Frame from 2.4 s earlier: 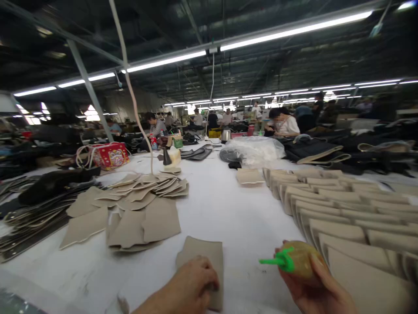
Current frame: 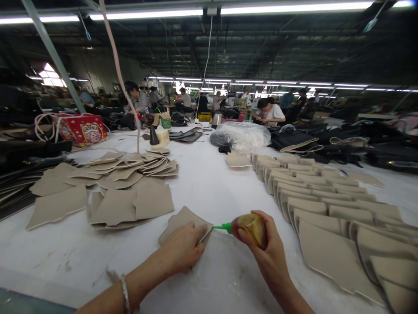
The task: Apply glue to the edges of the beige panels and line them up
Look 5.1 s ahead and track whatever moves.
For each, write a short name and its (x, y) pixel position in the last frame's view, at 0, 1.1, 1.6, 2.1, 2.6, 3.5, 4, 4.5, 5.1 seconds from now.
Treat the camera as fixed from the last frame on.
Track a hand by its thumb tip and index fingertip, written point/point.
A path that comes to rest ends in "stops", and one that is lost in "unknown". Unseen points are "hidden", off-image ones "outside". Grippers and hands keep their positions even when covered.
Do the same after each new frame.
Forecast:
glue bottle with green nozzle: (248, 229) (246, 242) (246, 249) (245, 258) (249, 245) (254, 230) (254, 232) (252, 232) (255, 255)
right hand: (243, 230)/(253, 216) (243, 242)/(250, 228) (242, 252)/(248, 235) (243, 255)/(248, 236) (245, 245)/(252, 231) (247, 231)/(257, 216) (246, 232)/(257, 217) (247, 230)/(256, 218) (257, 247)/(253, 240)

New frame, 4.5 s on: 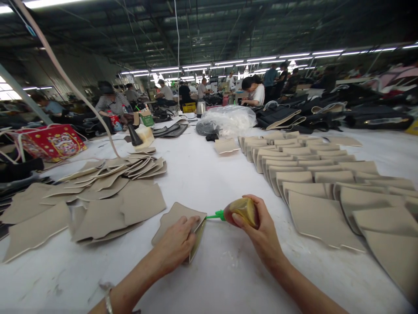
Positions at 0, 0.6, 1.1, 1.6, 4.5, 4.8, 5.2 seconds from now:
glue bottle with green nozzle: (241, 214) (245, 236) (288, 180) (311, 172) hidden hidden (277, 180)
folded beige panel: (180, 228) (181, 229) (186, 224) (210, 149) (229, 148) stops
small bunch of beige panels: hidden hidden hidden hidden (155, 167) (185, 190) (180, 196)
left hand: (193, 232)/(201, 219) (192, 234)/(199, 219) (171, 224)/(172, 218) (209, 151)/(205, 148) (165, 172)/(166, 169) (175, 210)/(185, 201) (173, 195)/(173, 195)
right hand: (235, 213)/(244, 200) (246, 228)/(243, 222) (296, 174)/(288, 168) (319, 167)/(303, 162) unknown

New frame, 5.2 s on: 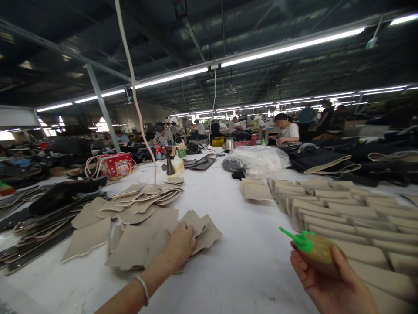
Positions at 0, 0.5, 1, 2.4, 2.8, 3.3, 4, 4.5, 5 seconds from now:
glue bottle with green nozzle: (320, 253) (320, 254) (310, 255) outside outside outside outside outside outside
folded beige panel: (189, 227) outside (214, 301) (206, 288) (205, 289) (205, 285) (206, 288) (206, 291) (205, 293)
left hand: (195, 237)/(194, 236) (198, 309)/outside outside (217, 307)/(228, 302) (217, 304)/(235, 297) (221, 308)/(230, 303) (223, 312)/(233, 298) (220, 311)/(232, 291) outside/(231, 290)
right hand: (328, 250)/(316, 241) (330, 249)/(314, 239) (316, 250)/(305, 241) outside/(316, 293) outside/(291, 288) outside/(287, 293) outside/(292, 297) outside/(288, 307) outside

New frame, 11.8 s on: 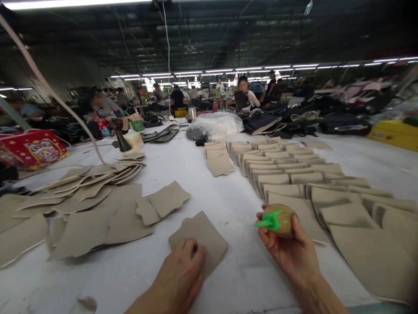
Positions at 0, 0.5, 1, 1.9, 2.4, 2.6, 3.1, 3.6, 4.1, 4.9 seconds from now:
glue bottle with green nozzle: (280, 221) (278, 225) (267, 221) (224, 223) (228, 217) (228, 223) (229, 220) (225, 238) (227, 237) (228, 245)
folded beige panel: (199, 242) (199, 240) (173, 234) (171, 237) (171, 235) (171, 235) (171, 236) (172, 239) stops
left hand: (198, 272)/(207, 256) (208, 275)/(207, 256) (180, 239)/(192, 221) (186, 236)/(194, 224) (187, 238)/(193, 222) (188, 237)/(193, 222) (188, 237)/(193, 222) (187, 239)/(192, 223) (189, 241)/(192, 225) (190, 243)/(191, 226)
right hand: (289, 214)/(271, 208) (282, 220)/(270, 210) (267, 218)/(260, 206) (215, 228)/(222, 206) (221, 220)/(230, 203) (222, 223)/(228, 207) (224, 223)/(230, 208) (221, 239)/(224, 221) (223, 242)/(227, 223) (224, 251)/(227, 226)

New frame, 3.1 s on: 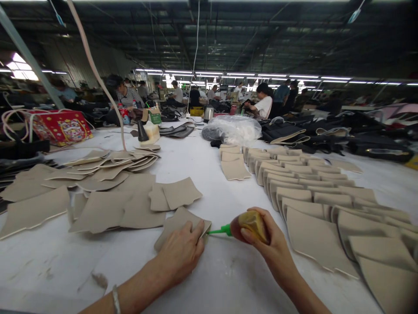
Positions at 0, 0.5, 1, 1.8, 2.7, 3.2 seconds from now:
glue bottle with green nozzle: (248, 228) (244, 246) (246, 245) (247, 254) (254, 232) (252, 230)
right hand: (244, 230)/(250, 215) (241, 246)/(243, 227) (242, 250)/(246, 231) (243, 260)/(245, 233) (248, 240)/(253, 220) (245, 236)/(251, 216)

